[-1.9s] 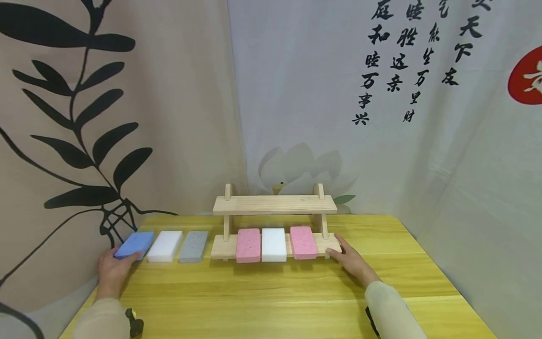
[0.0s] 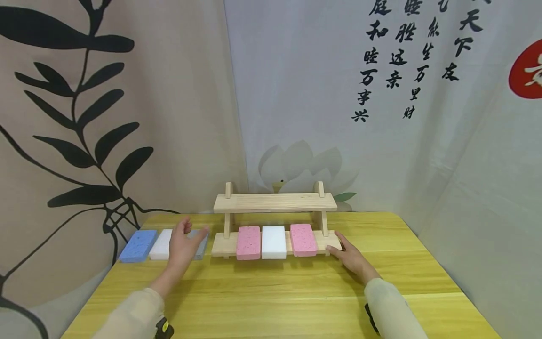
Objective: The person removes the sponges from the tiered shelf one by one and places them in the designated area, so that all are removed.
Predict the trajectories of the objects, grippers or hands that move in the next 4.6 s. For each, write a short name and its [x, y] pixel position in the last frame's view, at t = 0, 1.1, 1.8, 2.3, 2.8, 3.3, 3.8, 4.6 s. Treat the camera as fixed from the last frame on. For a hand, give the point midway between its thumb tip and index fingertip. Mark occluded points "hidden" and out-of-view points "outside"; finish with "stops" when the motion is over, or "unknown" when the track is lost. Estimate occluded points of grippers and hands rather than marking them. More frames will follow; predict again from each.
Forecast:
pink sponge: [249, 242] [249, 242] [248, 242] [248, 241] [248, 242] [243, 242] [233, 245] [199, 257]
left hand: [193, 222] [233, 245] [242, 248] [243, 249] [243, 249] [238, 249] [227, 251] [191, 264]

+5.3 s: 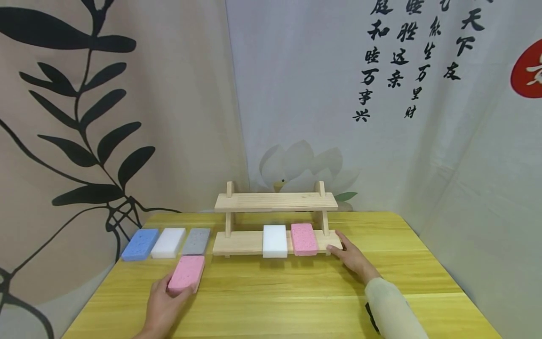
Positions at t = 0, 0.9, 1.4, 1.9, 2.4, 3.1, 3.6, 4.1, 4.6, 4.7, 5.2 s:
left hand: [178, 279] [177, 282] [176, 281] [174, 274] [190, 263] [239, 251] [264, 246] [273, 245] stops

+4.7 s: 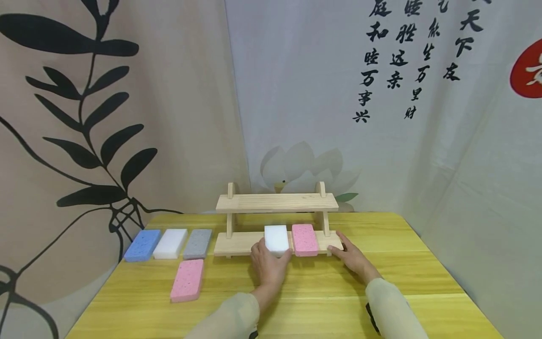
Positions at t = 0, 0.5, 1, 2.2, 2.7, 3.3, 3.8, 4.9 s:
white sponge: [276, 240] [276, 239] [278, 246] [257, 272] [238, 265] [216, 254] [185, 252] [155, 273]
left hand: [274, 245] [273, 244] [274, 251] [253, 279] [233, 272] [210, 261] [179, 260] [148, 279]

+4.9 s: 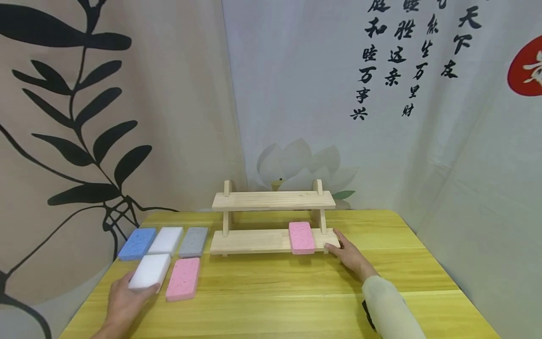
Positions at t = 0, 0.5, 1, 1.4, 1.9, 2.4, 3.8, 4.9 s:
left hand: [143, 278] [145, 279] [141, 272] [145, 261] [175, 248] [217, 234] [289, 242] [297, 243]

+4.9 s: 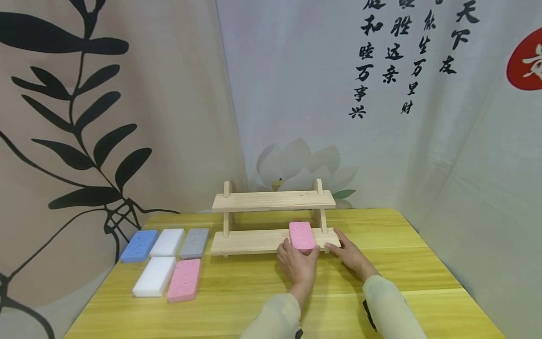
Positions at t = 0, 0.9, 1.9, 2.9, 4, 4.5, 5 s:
pink sponge: [302, 237] [302, 238] [293, 241] [269, 240] [211, 236] [177, 239] [150, 246]
left hand: [298, 243] [298, 244] [287, 249] [261, 247] [202, 242] [167, 245] [137, 253]

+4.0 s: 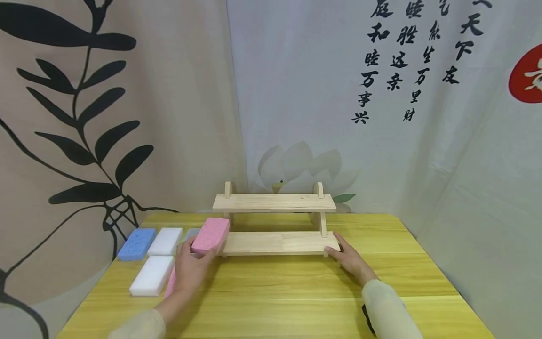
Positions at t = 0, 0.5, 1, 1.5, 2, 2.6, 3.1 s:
pink sponge: [211, 236] [177, 238] [148, 244] [130, 253] [123, 262] [121, 268] [120, 272]
left hand: [202, 242] [167, 244] [136, 251] [117, 258] [109, 268] unknown

